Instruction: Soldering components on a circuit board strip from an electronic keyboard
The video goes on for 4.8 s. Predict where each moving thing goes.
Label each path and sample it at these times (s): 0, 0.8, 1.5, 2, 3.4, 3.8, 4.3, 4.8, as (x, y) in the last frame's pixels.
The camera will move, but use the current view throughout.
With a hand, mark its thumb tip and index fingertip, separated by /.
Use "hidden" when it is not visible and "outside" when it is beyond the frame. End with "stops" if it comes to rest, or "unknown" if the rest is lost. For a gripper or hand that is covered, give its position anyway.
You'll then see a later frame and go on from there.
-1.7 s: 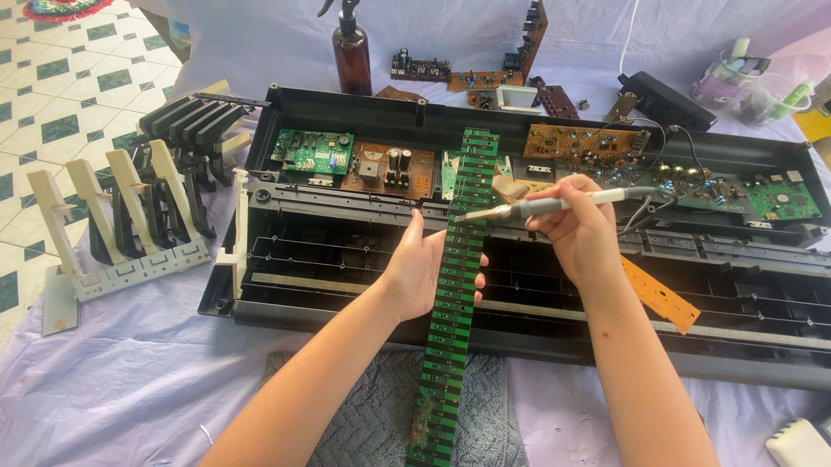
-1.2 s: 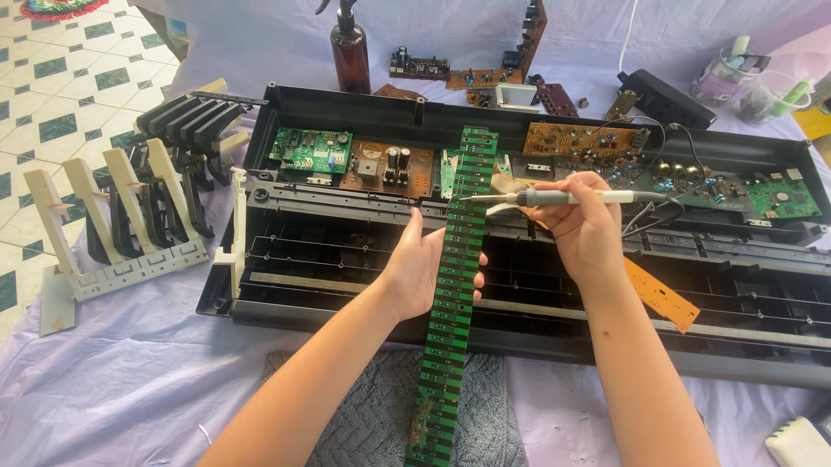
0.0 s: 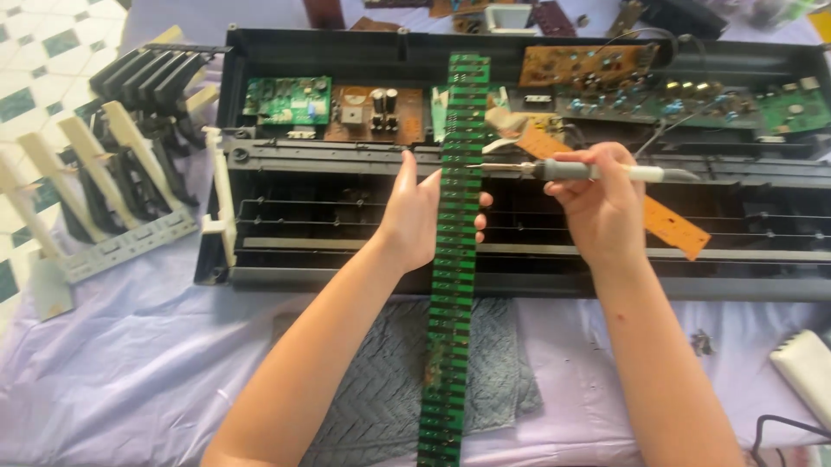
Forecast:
long green circuit board strip: (454, 259) (459, 237) stops
grey and white soldering iron: (578, 171) (553, 202) (550, 197) (553, 199) (557, 199) (560, 198) stops
right hand: (606, 152)/(591, 160) (581, 194)/(558, 195) (582, 191)/(555, 190) (584, 189)/(559, 193) (585, 188)/(562, 194) (589, 183)/(565, 193) stops

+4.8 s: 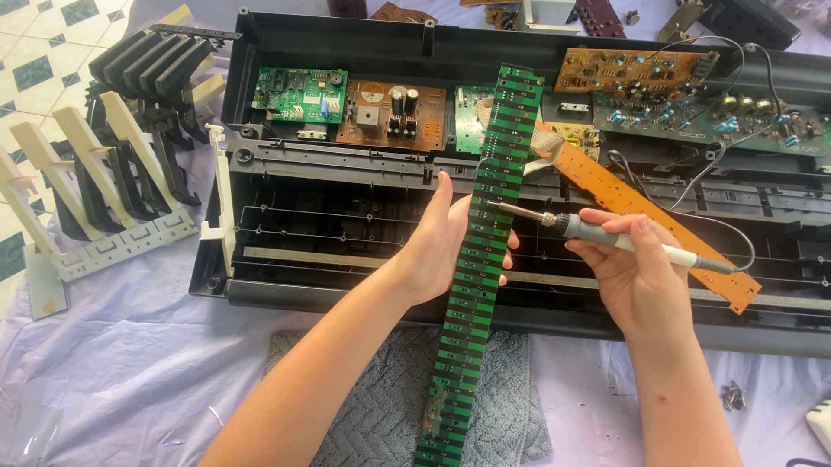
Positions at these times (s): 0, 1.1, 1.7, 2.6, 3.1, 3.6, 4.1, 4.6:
grey and white soldering iron: (600, 235) (598, 239) (594, 238) (591, 246) (585, 257) (586, 263) (569, 297) (564, 309)
left hand: (444, 171)/(514, 210) (444, 170)/(516, 205) (441, 170)/(515, 210) (437, 167)/(516, 212) (441, 166)/(514, 207) (436, 164)/(512, 206) (436, 164)/(507, 209) (425, 160)/(501, 199)
right hand: (635, 221)/(606, 230) (638, 223)/(607, 235) (633, 224)/(604, 234) (623, 227)/(594, 245) (614, 234)/(587, 255) (615, 234)/(591, 261) (582, 272)/(564, 304) (571, 290)/(558, 315)

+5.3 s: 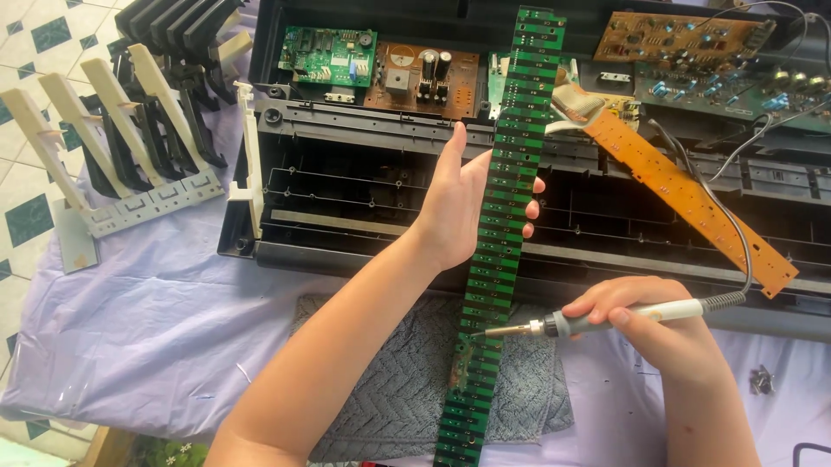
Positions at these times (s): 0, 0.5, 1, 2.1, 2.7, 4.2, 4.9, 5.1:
grey and white soldering iron: (597, 319) (592, 307) (588, 319) (603, 289) (607, 282) (615, 277) (610, 287) (607, 292)
right hand: (610, 313)/(594, 322) (607, 296)/(592, 311) (599, 313)/(588, 324) (621, 279)/(607, 288) (629, 272)/(615, 280) (639, 265)/(614, 269) (626, 280)/(601, 279) (621, 284)/(595, 284)

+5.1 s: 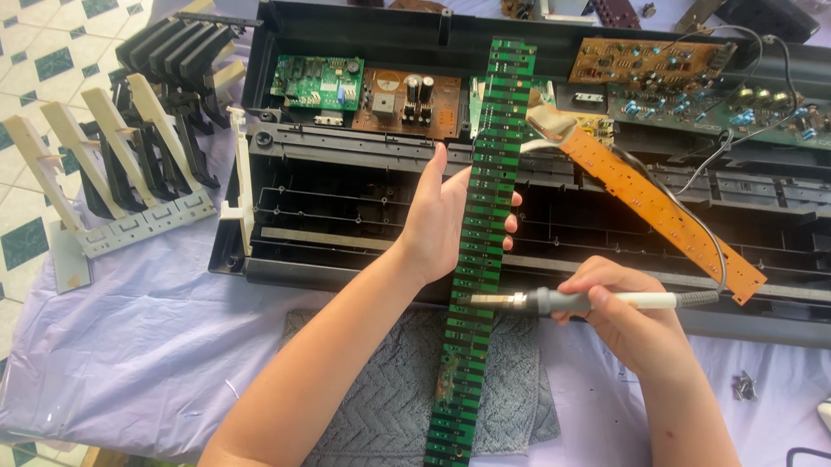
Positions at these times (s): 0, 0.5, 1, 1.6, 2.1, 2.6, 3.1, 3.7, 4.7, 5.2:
grey and white soldering iron: (580, 301) (567, 330) (554, 350) (542, 365) (532, 369) (525, 388) (532, 382) (540, 370) (529, 396) (531, 372)
left hand: (443, 143)/(511, 176) (443, 145)/(514, 174) (435, 146)/(507, 169) (443, 149)/(510, 170) (443, 151)/(509, 172) (443, 151)/(509, 173) (444, 151)/(510, 174) (448, 148)/(511, 169) (448, 156)/(509, 170) (450, 159)/(505, 177)
right hand: (593, 293)/(569, 294) (573, 328)/(555, 327) (555, 348)/(535, 343) (546, 356)/(532, 370) (536, 362)/(520, 373) (524, 394)/(504, 404) (531, 390)/(517, 399) (536, 372)/(527, 386) (526, 408)/(510, 417) (531, 380)/(520, 388)

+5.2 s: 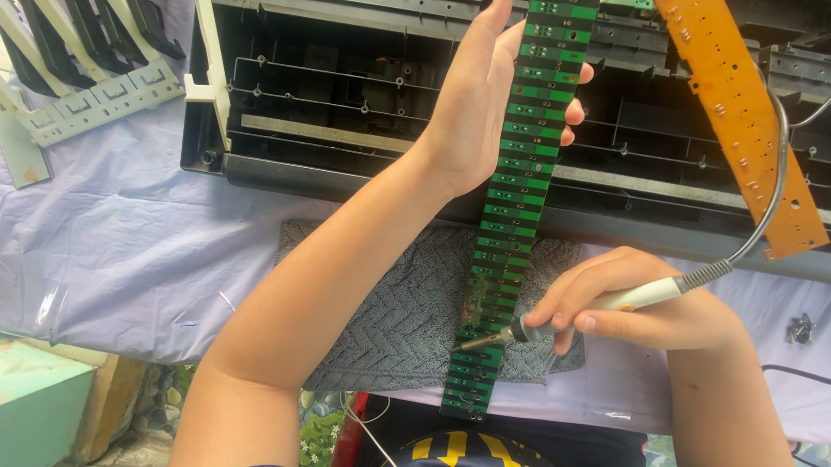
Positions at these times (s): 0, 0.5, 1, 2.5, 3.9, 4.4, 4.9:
grey and white soldering iron: (579, 313) (574, 347) (565, 348) (580, 322) (594, 293) (600, 290) (605, 285)
left hand: (508, 1)/(584, 42) (514, 4)/(584, 47) (504, 11)/(580, 48) stops
right hand: (577, 323)/(561, 330) (566, 373)/(545, 369) (564, 373)/(541, 376) (576, 329)/(558, 334) (598, 291)/(579, 298) (612, 275)/(593, 282) (621, 268)/(595, 276)

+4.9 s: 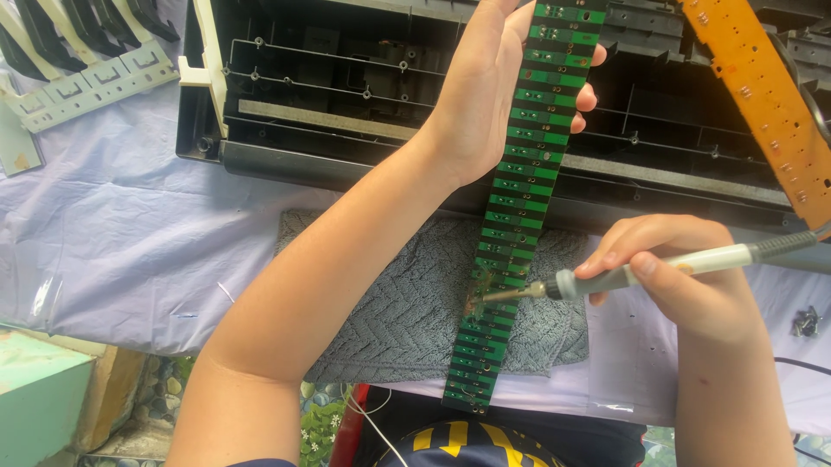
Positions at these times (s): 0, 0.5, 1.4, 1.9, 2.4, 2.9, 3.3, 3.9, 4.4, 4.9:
long green circuit board strip: (539, 127) (539, 126) (543, 128) (545, 127) (546, 132) (534, 140) (536, 148) (533, 175) (528, 174) (524, 164)
grey and white soldering iron: (615, 276) (609, 286) (650, 255) (652, 257) (678, 233) (666, 199) (701, 179) (695, 197) (676, 210) (665, 238)
left hand: outside/(592, 33) outside/(594, 30) outside/(607, 20) outside/(610, 8) outside/(609, 18) outside outside outside/(613, 25) outside/(603, 22) outside/(596, 12)
right hand: (633, 260)/(605, 267) (619, 268)/(592, 268) (688, 224)/(655, 230) (690, 218)/(652, 236) (731, 203)/(693, 216) (687, 189)/(661, 194) (712, 189)/(701, 185) (712, 206)/(684, 200) (701, 215)/(673, 215) (691, 227)/(657, 229)

